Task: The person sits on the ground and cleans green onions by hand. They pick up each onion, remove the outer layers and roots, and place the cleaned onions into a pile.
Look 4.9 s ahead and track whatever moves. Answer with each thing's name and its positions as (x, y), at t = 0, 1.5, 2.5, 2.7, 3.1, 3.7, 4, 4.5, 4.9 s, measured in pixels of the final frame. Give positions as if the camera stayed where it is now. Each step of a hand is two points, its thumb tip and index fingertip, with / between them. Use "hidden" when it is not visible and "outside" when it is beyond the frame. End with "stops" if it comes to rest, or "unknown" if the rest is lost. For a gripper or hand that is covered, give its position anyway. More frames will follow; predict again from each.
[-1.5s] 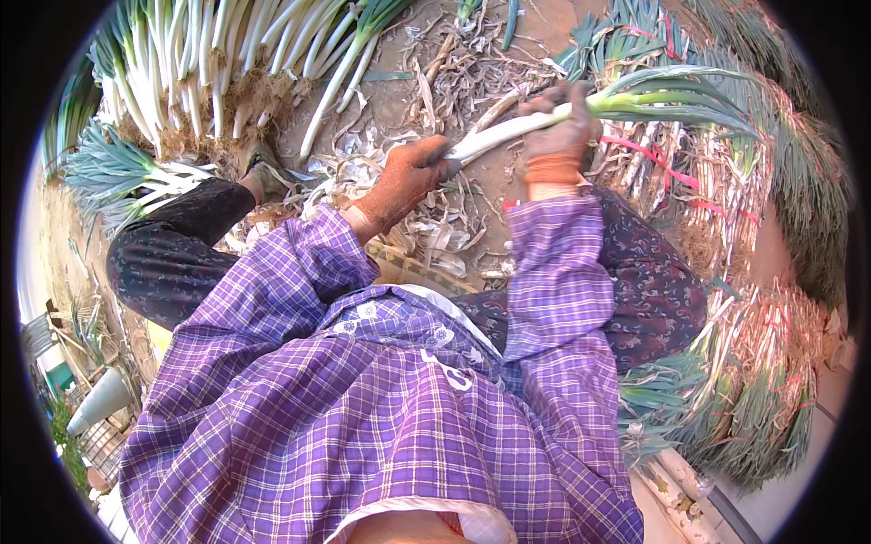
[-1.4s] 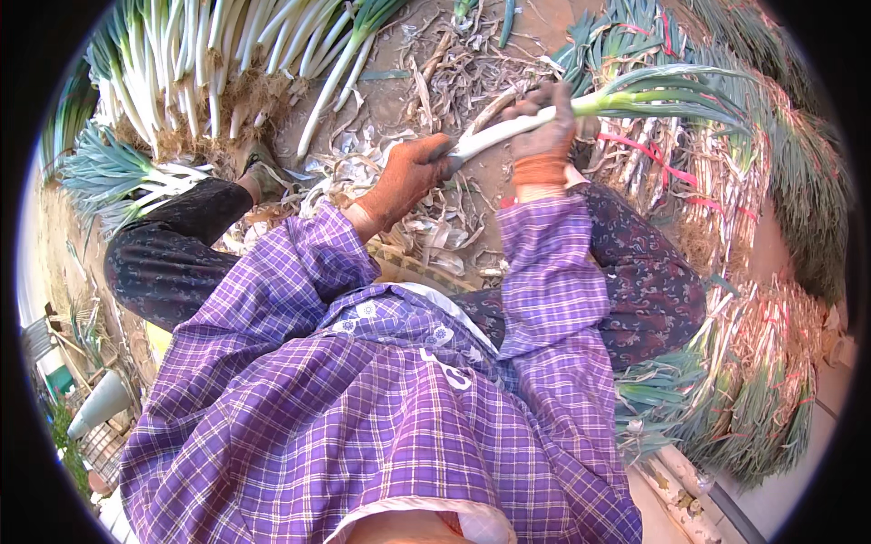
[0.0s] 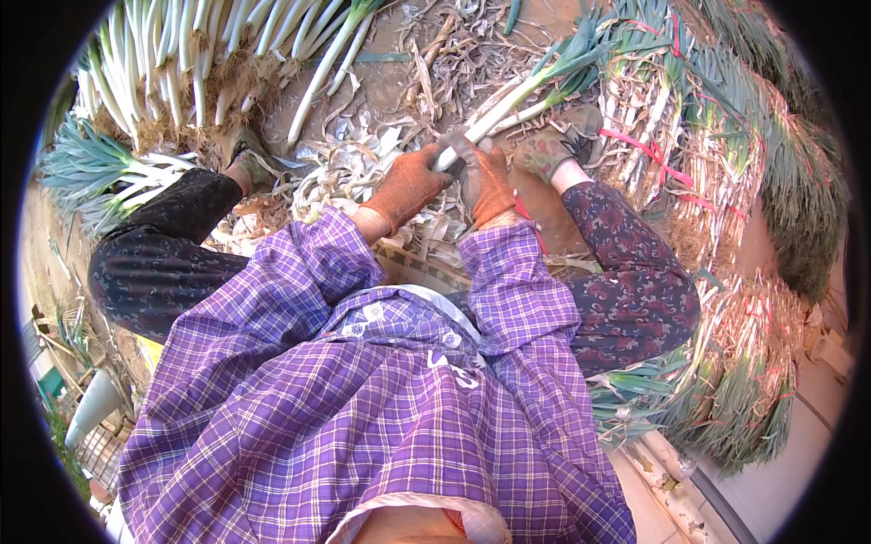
green onion with thick white stalk: (524, 90) (539, 78) (477, 91) (479, 74) (502, 105) (490, 94) outside outside outside
left hand: (452, 177)/(451, 166) (394, 224)/(394, 230) (383, 95)/(387, 119) (430, 168)/(419, 154) (423, 178)/(428, 177) (427, 215)/(430, 209) (414, 145)/(395, 105) (262, 6)/outside (403, 61)/(399, 58)
right hand: (454, 133)/(454, 133) (493, 84)/(492, 90) (448, 107)/(435, 122) (448, 82)/(439, 97) (423, 145)/(418, 146) (465, 109)/(453, 111) (463, 12)/(453, 14) (443, 167)/(442, 160) (435, 178)/(428, 169)

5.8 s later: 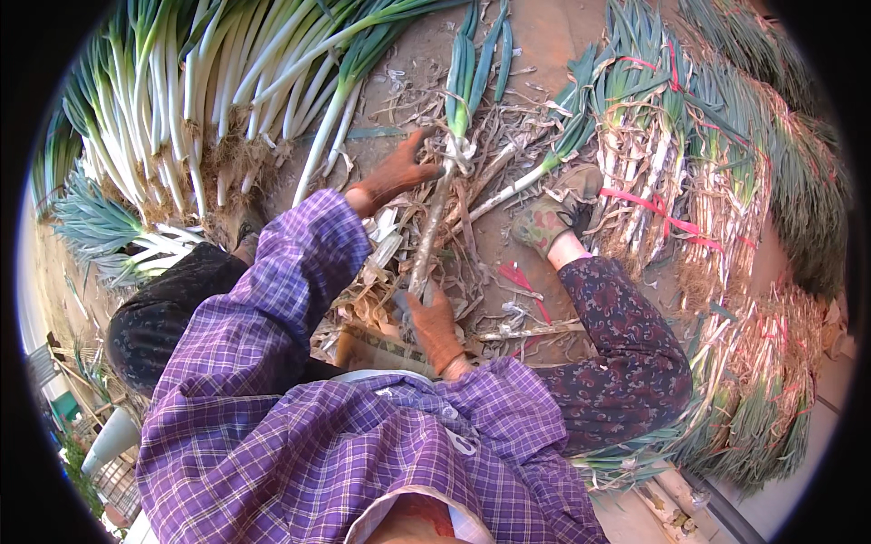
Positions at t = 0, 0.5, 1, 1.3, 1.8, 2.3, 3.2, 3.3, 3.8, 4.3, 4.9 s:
green onion with dry brown skin: (450, 166) (452, 139) (435, 143) (408, 157) (455, 202) (493, 206) (545, 197) (535, 198) (494, 198) (549, 184) (559, 165)
left hand: (441, 175)/(434, 137) (463, 196)/(458, 195) (372, 203)/(386, 209) (400, 156)/(402, 165) (442, 232)/(442, 211) (508, 203)/(506, 191) (421, 208)/(416, 189) (448, 222)/(447, 185) (437, 251)/(434, 250) (517, 223)/(531, 169) (531, 239)/(543, 235)
right hand: (404, 291)/(407, 283) (431, 268)/(450, 258) (446, 265)/(460, 255) (376, 299)/(389, 286) (541, 158)/(527, 149) (573, 177)/(551, 170) (659, 201)/(632, 184) (650, 199)/(621, 183) (556, 178)/(543, 177) (603, 167)/(579, 158) (639, 137)/(623, 138)

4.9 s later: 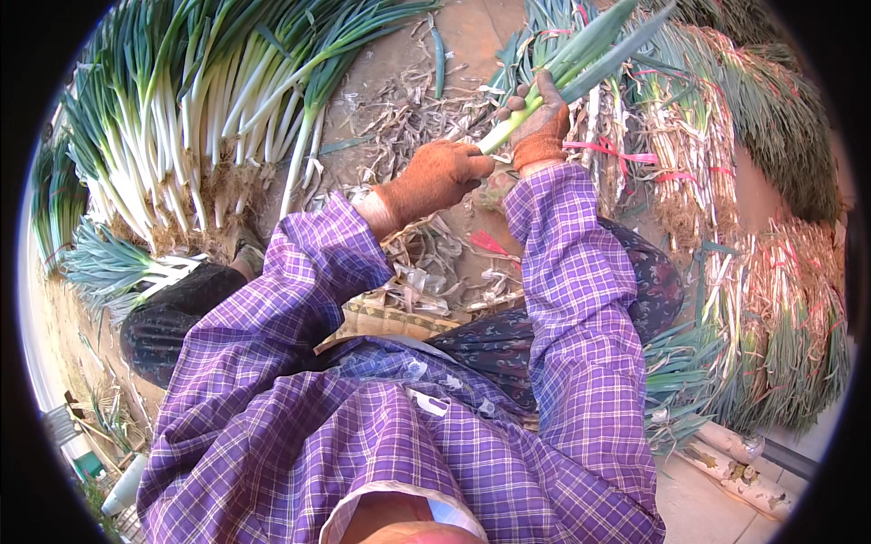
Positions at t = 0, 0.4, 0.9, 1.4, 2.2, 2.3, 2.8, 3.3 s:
green onion with dry brown skin: (501, 133) (552, 133) (507, 132) (462, 142) (539, 103) (573, 98) (551, 149) (465, 117)
left hand: (473, 183)/(481, 174) (359, 305)/(355, 299) (462, 145)/(454, 140) (431, 168)/(430, 172) (416, 162)/(415, 156) (385, 172)/(385, 169) (369, 213)/(366, 193) (405, 250)/(415, 231)
right hand: (541, 72)/(533, 81) (629, 91)/(621, 97) (570, 83)/(554, 94) (500, 101)/(488, 108) (587, 47)/(572, 66) (628, 50)/(611, 65) (576, 87)/(582, 106) (476, 77)/(469, 84)

